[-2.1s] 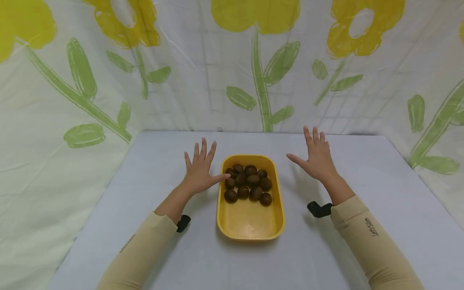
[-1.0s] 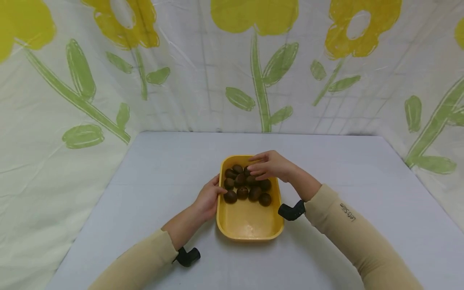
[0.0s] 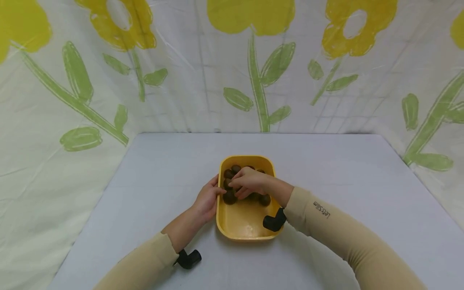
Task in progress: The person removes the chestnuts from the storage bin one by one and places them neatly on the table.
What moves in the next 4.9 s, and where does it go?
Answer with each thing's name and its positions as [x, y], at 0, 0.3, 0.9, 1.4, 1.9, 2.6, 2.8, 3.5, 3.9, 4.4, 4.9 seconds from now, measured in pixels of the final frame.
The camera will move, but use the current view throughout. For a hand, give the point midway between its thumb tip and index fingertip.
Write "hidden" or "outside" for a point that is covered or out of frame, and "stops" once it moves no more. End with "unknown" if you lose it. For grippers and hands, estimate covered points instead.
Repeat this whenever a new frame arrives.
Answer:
brown chestnut: [229, 197] [229, 197] [228, 197] [228, 198] [228, 193] [254, 163] [270, 157] [293, 168] [292, 173] stops
right hand: [227, 183] [226, 187] [225, 199] [224, 203] [224, 196] [250, 163] [265, 158] [288, 167] [288, 172] [286, 173] [288, 162]

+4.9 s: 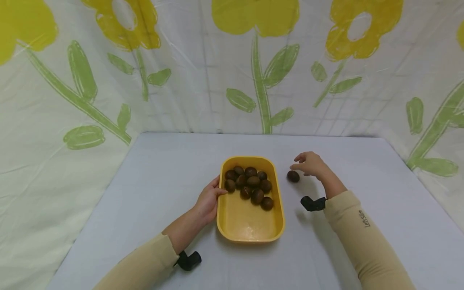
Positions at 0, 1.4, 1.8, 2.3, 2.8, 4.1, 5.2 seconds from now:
brown chestnut: [230, 185] [230, 185] [230, 185] [228, 183] [229, 183] [293, 160] [320, 174]
right hand: [290, 164] [229, 177] [229, 181] [223, 189] [222, 187] [289, 158] [316, 172]

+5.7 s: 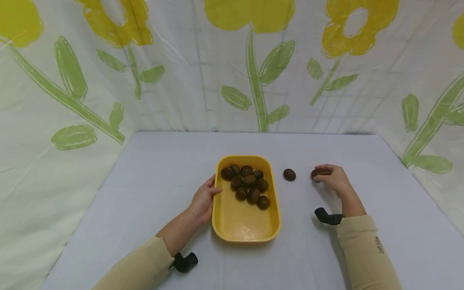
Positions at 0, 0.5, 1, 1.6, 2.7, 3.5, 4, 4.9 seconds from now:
right hand: [312, 173] [311, 174] [314, 170] [309, 153] [242, 156] [221, 170] [219, 179] [221, 173]

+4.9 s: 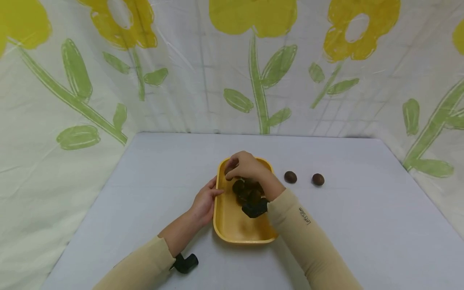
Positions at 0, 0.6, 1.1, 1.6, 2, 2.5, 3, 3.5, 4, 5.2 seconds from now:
brown chestnut: [231, 168] [253, 162] [292, 154] [327, 161] [343, 171] [342, 180] stops
right hand: [223, 175] [249, 163] [289, 152] [326, 159] [340, 169] [339, 178] [341, 180] [333, 162] [296, 143] [232, 167]

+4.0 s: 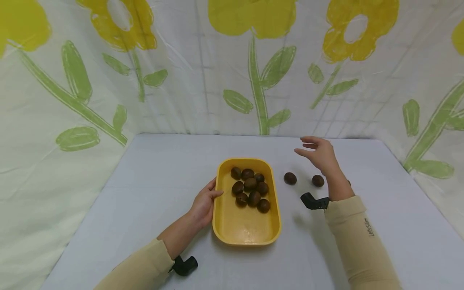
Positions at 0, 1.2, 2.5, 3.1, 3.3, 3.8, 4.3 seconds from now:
brown chestnut: [236, 173] [236, 173] [235, 165] [258, 158] [271, 157] [303, 161] [336, 167]
right hand: [296, 144] [231, 167] [227, 168] [251, 158] [265, 157] [298, 160] [331, 166]

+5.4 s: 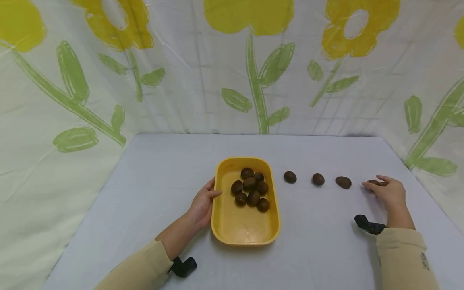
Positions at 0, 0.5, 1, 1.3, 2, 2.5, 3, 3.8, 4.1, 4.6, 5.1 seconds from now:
brown chestnut: [247, 173] [247, 173] [247, 173] [247, 173] [247, 173] [247, 173] [245, 173] [233, 175] [232, 175] [232, 171] [255, 160]
right hand: [368, 180] [367, 184] [368, 181] [364, 166] [288, 152] [253, 159] [241, 167] [228, 179] [227, 178] [227, 176] [249, 161]

